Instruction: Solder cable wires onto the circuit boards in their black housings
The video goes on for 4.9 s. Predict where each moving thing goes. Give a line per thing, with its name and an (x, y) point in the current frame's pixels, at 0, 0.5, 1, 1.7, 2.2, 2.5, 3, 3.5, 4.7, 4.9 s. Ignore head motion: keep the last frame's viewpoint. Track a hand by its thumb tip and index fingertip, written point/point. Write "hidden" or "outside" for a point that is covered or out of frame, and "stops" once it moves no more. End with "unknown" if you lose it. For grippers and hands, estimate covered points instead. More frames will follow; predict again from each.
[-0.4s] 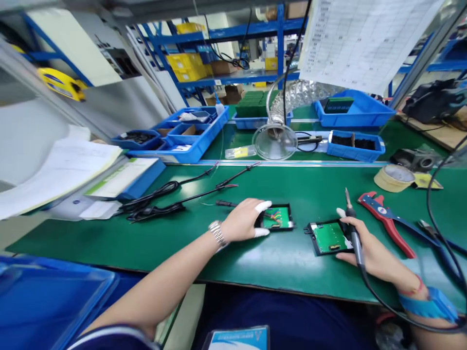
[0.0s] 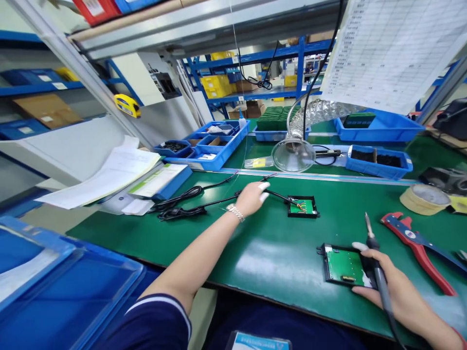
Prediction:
soldering iron: (379, 272) (341, 270) (345, 276) (344, 273) (340, 269) (334, 269) (338, 267) (364, 281) (369, 307) (372, 305)
black housing with green circuit board: (346, 265) (315, 267) (309, 270) stops
short black cable with connector: (255, 184) (257, 182) (257, 235) (253, 249) (256, 252) (258, 256) (253, 260) (254, 251) stops
left hand: (269, 198)/(271, 188) (250, 183)/(248, 181) (242, 226)/(242, 225) (292, 260)/(299, 255) (301, 261)/(303, 263) (304, 263)/(307, 262) (303, 261)/(304, 257) (303, 256)/(304, 257) stops
right hand: (356, 282)/(361, 254) (326, 283)/(327, 255) (326, 289)/(330, 259) (322, 274)/(325, 258) (314, 262)/(321, 251) (308, 259)/(312, 249) (311, 257)/(316, 243) (335, 268)/(341, 256) (345, 291)/(336, 278) (344, 288)/(337, 275)

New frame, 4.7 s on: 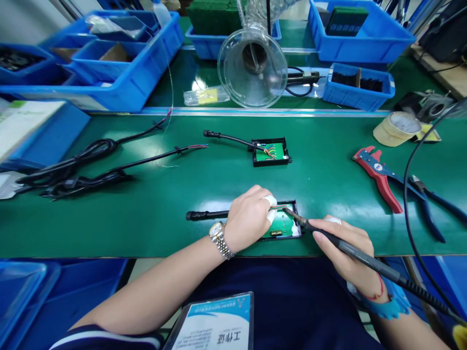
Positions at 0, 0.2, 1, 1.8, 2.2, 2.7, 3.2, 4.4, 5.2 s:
soldering iron: (343, 247) (345, 244) (338, 257) (348, 251) (344, 251) (359, 247) (322, 240) (302, 211) (320, 219)
left hand: (270, 209)/(273, 210) (271, 209)/(273, 209) (270, 209)/(274, 209) (268, 210)/(272, 210) (267, 210)/(272, 211) (271, 209)/(274, 210) (277, 207)/(281, 202) (274, 211)/(280, 213) (282, 208)/(284, 207)
right hand: (318, 235)/(311, 225) (317, 232)/(311, 222) (314, 241)/(305, 230) (322, 238)/(314, 227) (318, 234)/(311, 225) (334, 238)/(336, 222) (301, 241)/(301, 221) (294, 200)/(282, 191) (298, 220)/(304, 197)

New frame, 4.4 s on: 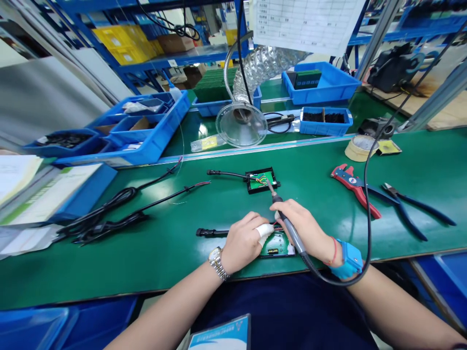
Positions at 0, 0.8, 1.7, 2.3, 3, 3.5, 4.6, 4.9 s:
soldering iron: (289, 226) (304, 231) (334, 272) (326, 265) (324, 271) (333, 273) (312, 255) (312, 255)
short black cable with connector: (220, 232) (225, 233) (222, 239) (221, 239) (221, 238) (221, 238) (215, 241) (212, 242)
right hand: (282, 218)/(271, 211) (287, 234)/(288, 214) (315, 262)/(308, 246) (306, 257)/(297, 245) (304, 259)/(294, 247) (314, 260)/(303, 248) (297, 255)/(291, 239) (297, 255)/(291, 238)

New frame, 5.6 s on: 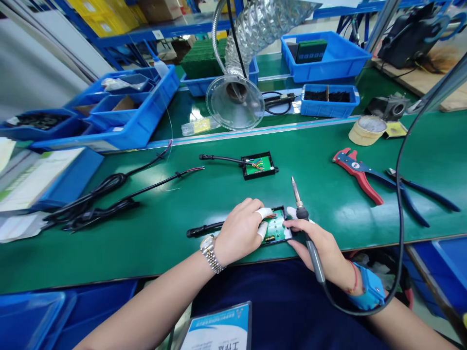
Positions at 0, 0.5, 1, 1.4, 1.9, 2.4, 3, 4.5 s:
soldering iron: (309, 241) (309, 241) (309, 241) (337, 265) (325, 258) (321, 266) (327, 250) (305, 239)
left hand: (264, 222)/(273, 216) (268, 217)/(271, 216) (264, 222)/(269, 225) (265, 221)/(265, 224) (264, 220)/(264, 225) (264, 220)/(264, 225) (264, 221)/(265, 225) (271, 223)/(268, 227)
right hand: (294, 242)/(288, 225) (294, 242)/(288, 225) (293, 241)/(288, 225) (318, 254)/(310, 237) (304, 249)/(294, 237) (300, 252)/(289, 240) (308, 243)/(301, 230) (289, 239)/(285, 222)

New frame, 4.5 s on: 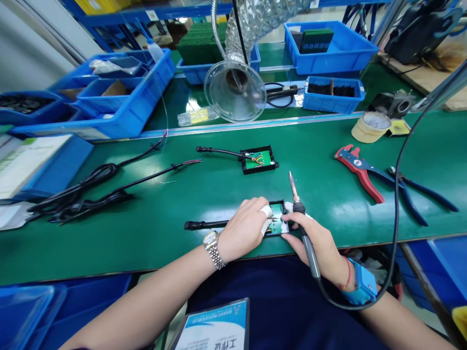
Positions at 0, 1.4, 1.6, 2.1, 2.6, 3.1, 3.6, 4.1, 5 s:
soldering iron: (305, 236) (324, 259) (323, 258) (322, 259) (334, 255) (306, 237) (302, 237) (313, 242) (325, 254)
short black cable with connector: (213, 225) (215, 212) stops
left hand: (270, 219)/(267, 223) (268, 217)/(263, 223) (268, 217)/(264, 223) (267, 218)/(264, 224) (266, 218)/(264, 223) (266, 218)/(268, 218) (266, 221)/(264, 226) (267, 224)/(262, 228) (264, 224)/(260, 230)
right hand: (288, 236)/(286, 219) (307, 249)/(296, 238) (305, 248)/(293, 235) (304, 248)/(292, 236) (317, 246)/(308, 231) (288, 235)/(283, 219) (286, 236)/(281, 219) (295, 238)/(290, 223) (304, 246)/(291, 239)

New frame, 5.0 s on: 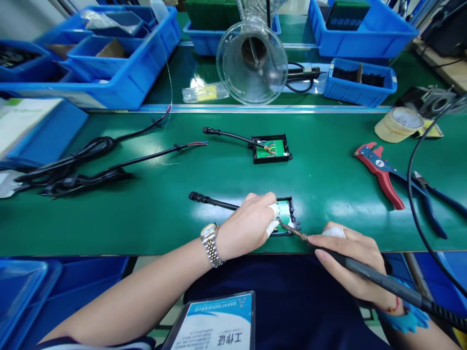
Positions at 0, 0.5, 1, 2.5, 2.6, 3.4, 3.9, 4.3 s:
soldering iron: (347, 262) (345, 264) (358, 268) (313, 240) (313, 240) (365, 255) (352, 252) (352, 250)
short black cable with connector: (219, 203) (219, 203) (219, 202) (213, 215) (212, 216) (210, 216) (207, 215) (206, 213)
left hand: (274, 220)/(269, 225) (271, 220)/(268, 226) (272, 220)/(267, 226) (266, 222)/(266, 230) (267, 221)/(265, 232) stops
right hand: (321, 250)/(308, 242) (321, 251)/(307, 243) (335, 254)/(322, 245) (297, 237)/(292, 216) (297, 237)/(293, 216) (339, 248)/(332, 230) (329, 246)/(313, 242) (329, 246)/(314, 241)

